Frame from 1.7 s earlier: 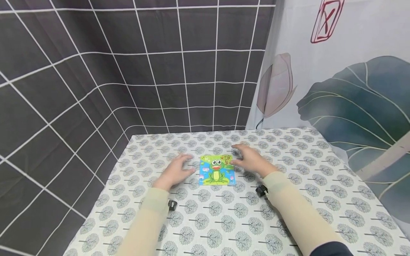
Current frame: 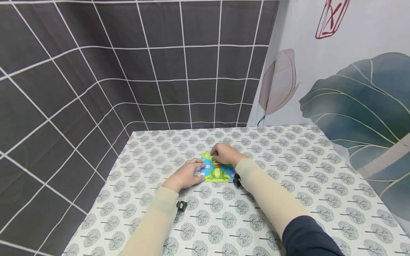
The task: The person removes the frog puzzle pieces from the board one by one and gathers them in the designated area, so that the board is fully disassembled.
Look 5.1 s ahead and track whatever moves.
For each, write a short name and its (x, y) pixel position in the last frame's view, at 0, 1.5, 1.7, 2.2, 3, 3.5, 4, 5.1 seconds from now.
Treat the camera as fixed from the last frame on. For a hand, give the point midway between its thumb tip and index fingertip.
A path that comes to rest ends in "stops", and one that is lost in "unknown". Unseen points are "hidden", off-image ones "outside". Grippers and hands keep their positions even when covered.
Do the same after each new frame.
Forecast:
green and blue corner puzzle piece: (208, 157) (208, 156) (208, 156) (212, 155) (225, 155) (234, 154) (242, 155) (244, 159)
right hand: (214, 158) (213, 156) (213, 156) (219, 155) (232, 153) (241, 152) (249, 154) (251, 156)

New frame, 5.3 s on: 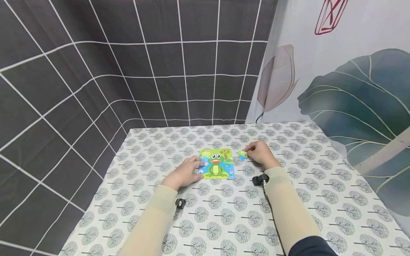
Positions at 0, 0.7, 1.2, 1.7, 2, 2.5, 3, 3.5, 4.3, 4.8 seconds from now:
right hand: (250, 153) (247, 150) (236, 151) (228, 152) (225, 153) (220, 156) (220, 156) (220, 157) (220, 156) (222, 154)

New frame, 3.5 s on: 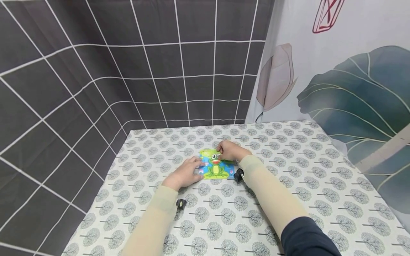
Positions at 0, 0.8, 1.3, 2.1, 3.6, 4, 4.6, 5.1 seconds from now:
frog eyes puzzle piece: (215, 155) (216, 155) (216, 155) (218, 153) (243, 147) (250, 149) (256, 152) (258, 154)
right hand: (220, 157) (220, 156) (222, 154) (224, 153) (251, 148) (258, 150) (264, 153) (265, 154)

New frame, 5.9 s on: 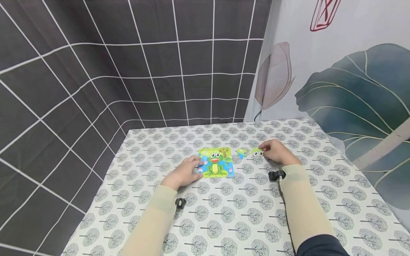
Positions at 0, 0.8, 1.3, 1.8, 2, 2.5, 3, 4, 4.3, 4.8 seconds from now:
left hand: (207, 169) (206, 169) (206, 167) (218, 167) (220, 167) stops
right hand: (265, 152) (264, 149) (256, 147) (243, 146) (238, 147) (230, 151) (228, 153) stops

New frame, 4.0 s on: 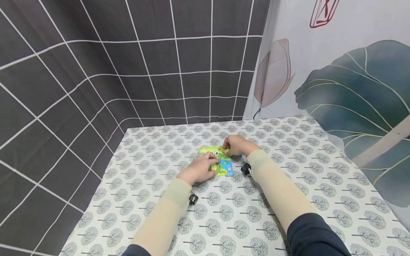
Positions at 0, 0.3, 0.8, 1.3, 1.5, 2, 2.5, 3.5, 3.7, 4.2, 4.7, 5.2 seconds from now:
green corner puzzle piece with tree pattern: (224, 151) (224, 152) (223, 151) (224, 151) (224, 151) (225, 151) (231, 149) (249, 148) (254, 147) (262, 149) (268, 150) (271, 151)
right hand: (227, 153) (227, 153) (228, 152) (228, 153) (228, 153) (230, 151) (236, 150) (253, 148) (258, 148) (268, 150) (273, 150) (275, 151)

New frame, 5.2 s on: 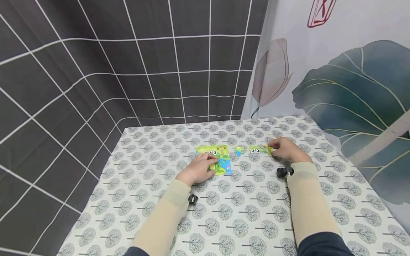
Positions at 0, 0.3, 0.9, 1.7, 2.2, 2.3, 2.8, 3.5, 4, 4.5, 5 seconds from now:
left hand: (220, 166) (220, 166) (220, 166) (214, 162) (202, 160) (201, 161) (199, 164) stops
right hand: (273, 150) (273, 150) (273, 149) (263, 144) (249, 144) (245, 144) (227, 147) (210, 156) (208, 161) stops

